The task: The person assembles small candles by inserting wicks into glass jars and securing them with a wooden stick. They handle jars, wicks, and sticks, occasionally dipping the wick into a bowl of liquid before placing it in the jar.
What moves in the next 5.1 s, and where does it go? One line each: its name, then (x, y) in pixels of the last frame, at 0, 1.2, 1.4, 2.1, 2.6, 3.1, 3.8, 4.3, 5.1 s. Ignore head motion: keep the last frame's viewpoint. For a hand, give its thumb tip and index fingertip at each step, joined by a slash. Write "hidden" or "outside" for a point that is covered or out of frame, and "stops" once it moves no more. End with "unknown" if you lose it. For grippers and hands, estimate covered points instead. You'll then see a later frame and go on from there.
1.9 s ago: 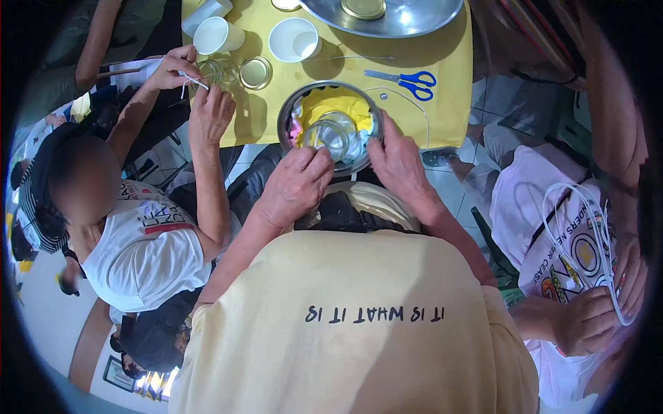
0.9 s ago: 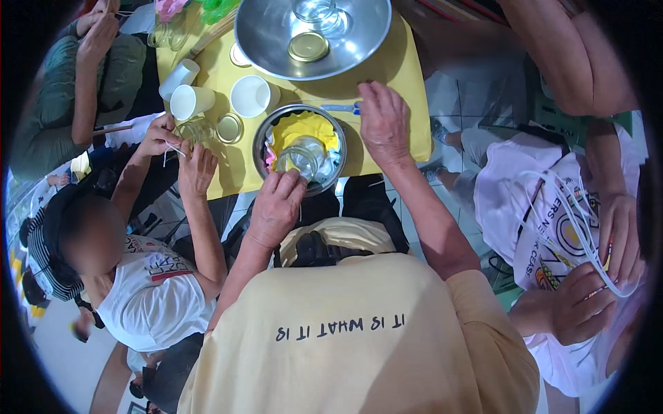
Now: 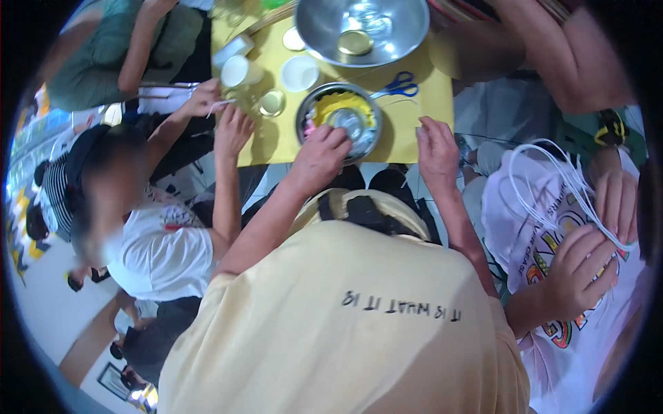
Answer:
small steel bowl lined with colorful cloth: (339, 123) (387, 152) (368, 132) (369, 123) (366, 124) (374, 125) stops
small clear glass jar: (344, 124) (386, 152) (369, 130) (371, 121) (371, 121) (374, 126) stops
long thin white string: (414, 103) hidden hidden hidden (422, 174) (420, 171) (417, 166) stops
left hand: (341, 156)/(347, 145) (369, 182)/(378, 174) (354, 159)/(362, 150) (364, 147)/(369, 140) (379, 125)/(386, 119) (365, 130)/(370, 125) (353, 111)/(361, 112) (338, 99)/(363, 104) (369, 212)/(393, 213)
right hand: (419, 131)/(423, 119) (407, 187)/(418, 168) (389, 165)/(397, 148) (390, 157)/(395, 140) (406, 203)/(410, 191) (399, 242)/(402, 233) (350, 250)/(352, 243) (335, 292)/(335, 291) (370, 356)/(369, 356)

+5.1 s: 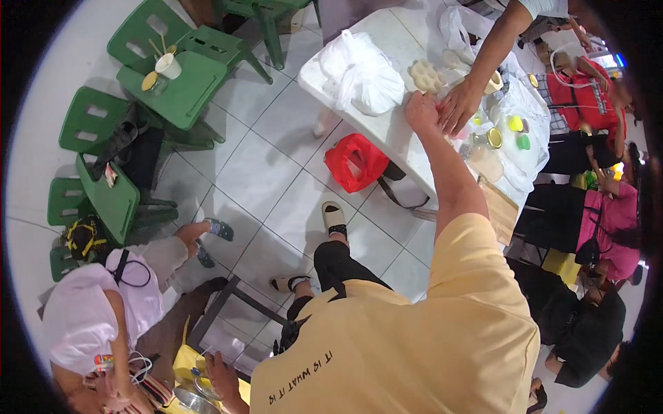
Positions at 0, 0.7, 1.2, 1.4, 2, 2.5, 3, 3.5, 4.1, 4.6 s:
thick white candle wick: hidden hidden hidden hidden hidden hidden hidden (217, 396) (187, 399) hidden
thin wooden stick: hidden hidden hidden (425, 103) (306, 246) (270, 315) (190, 336) (188, 359) (188, 386) (160, 365)
left hand: (228, 369)/(217, 355) (241, 331)/(235, 313) (255, 329)/(249, 310) (258, 327)/(252, 309) (288, 265)/(282, 246) (266, 332)/(265, 331) (215, 396)/(216, 393) (211, 400)/(215, 396) (189, 401)/(190, 399) (209, 381)/(213, 379)
right hand: (411, 99)/(416, 98) (421, 85)/(423, 87) (422, 89)/(424, 87) (423, 90)/(421, 86) (325, 236)/(321, 235) (275, 302)/(273, 301) (193, 337)/(193, 332) (183, 382)/(178, 384) (187, 381)/(187, 381) (166, 363)/(167, 364)

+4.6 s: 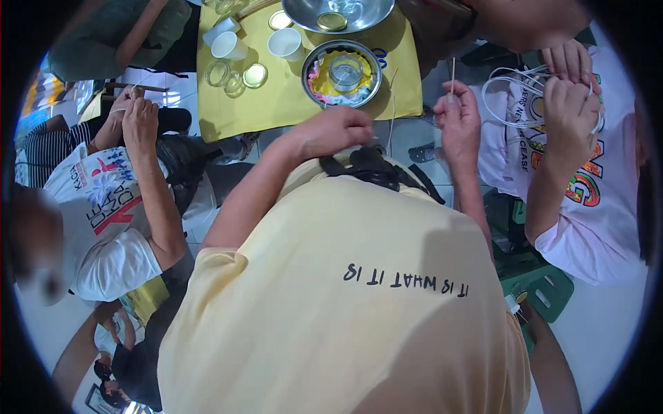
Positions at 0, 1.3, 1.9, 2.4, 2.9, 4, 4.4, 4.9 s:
thick white candle wick: hidden (349, 41) (359, 27) (365, 18) (366, 13) (346, 34) (342, 14) (358, 21)
thin wooden stick: (453, 79) (368, 43) (360, 6) outside (351, 6) (336, 11) (333, 0) (341, 11)
left hand: (367, 134)/(363, 137) (346, 49)/(349, 47) (364, 14)/(370, 11) (364, 16)/(372, 13) (358, 13)/(364, 9) (348, 12)/(357, 12) (335, 0)/outside (346, 15)/(351, 12)
right hand: (445, 97)/(441, 86) (387, 57)/(383, 49) (376, 17)/(368, 5) (381, 8)/(378, 2) (375, 14)/(371, 3) (353, 37)/(345, 19) (339, 45)/(349, 24) (367, 39)/(371, 32)

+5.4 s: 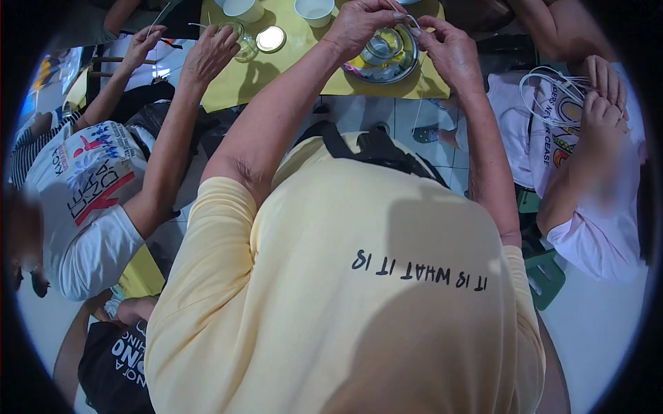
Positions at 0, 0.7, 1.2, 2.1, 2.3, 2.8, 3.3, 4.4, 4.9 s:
thick white candle wick: (411, 21) (409, 32) (409, 22) (407, 17) (415, 19) (422, 19) (424, 27) (358, 16) (381, 28)
thin wooden stick: (397, 10) (395, 19) (392, 8) (399, 7) (408, 8) (412, 6) (420, 20) (354, 10) (377, 23)
left hand: (399, 11)/(404, 13) (401, 29)/(403, 28) (401, 14)/(401, 13) (401, 1)/(402, 1) outside/(411, 1) (414, 2)/(416, 2) (418, 5)/(418, 7) outside (371, 8)/(377, 13)
right hand: (415, 31)/(420, 23) (407, 40)/(410, 40) (412, 34)/(417, 27) (409, 36)/(409, 32) (420, 35)/(416, 31) (444, 27)/(442, 26) (441, 39)/(437, 37) (382, 21)/(379, 20) (405, 28)/(390, 26)

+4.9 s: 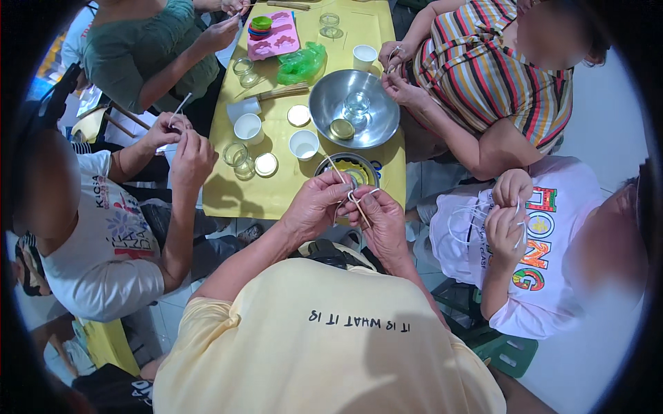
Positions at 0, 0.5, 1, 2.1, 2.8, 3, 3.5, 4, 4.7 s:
thick white candle wick: (351, 197) (380, 194) (377, 184) (378, 189) (379, 187) (382, 189) (381, 182) (386, 187) (386, 190)
thin wooden stick: (349, 193) (378, 189) (373, 177) (373, 170) (380, 179) (384, 179) stops
left hand: (346, 183)/(350, 185) (377, 180)/(380, 181) (375, 175)/(380, 174) (373, 172)/(379, 171) (374, 175)/(378, 174) (378, 174)/(383, 171) (379, 169)/(384, 165) (385, 170)/(388, 166) (388, 178)/(392, 175)
right hand: (365, 196)/(357, 194) (392, 197)/(386, 192) (393, 187)/(388, 182) (385, 180)/(383, 174) (398, 181)/(394, 168) (403, 177)/(401, 163) (401, 176)/(398, 168) stops

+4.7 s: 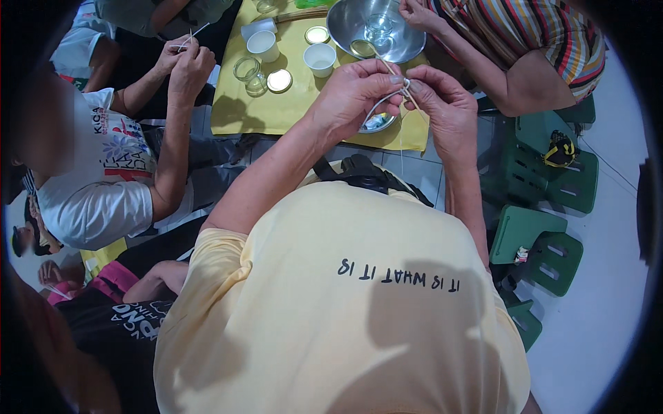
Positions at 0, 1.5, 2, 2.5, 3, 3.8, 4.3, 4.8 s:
thick white candle wick: (396, 93) (409, 97) (396, 91) (387, 80) (391, 74) (394, 89) (389, 74) (392, 77)
thin wooden stick: (398, 78) (399, 67) (390, 81) (396, 79) (402, 77) (413, 80) stops
left hand: (397, 78)/(403, 77) (379, 51)/(397, 69) (382, 79)/(393, 73) (394, 71)/(398, 73) (394, 71)/(396, 73) (395, 75)/(396, 70) (383, 72)/(380, 64) (389, 74)/(391, 64)
right hand: (414, 83)/(410, 73) (410, 57)/(413, 50) (397, 66)/(397, 56) (392, 63)/(394, 55) (421, 58)/(424, 50) (396, 83)/(392, 74) stops

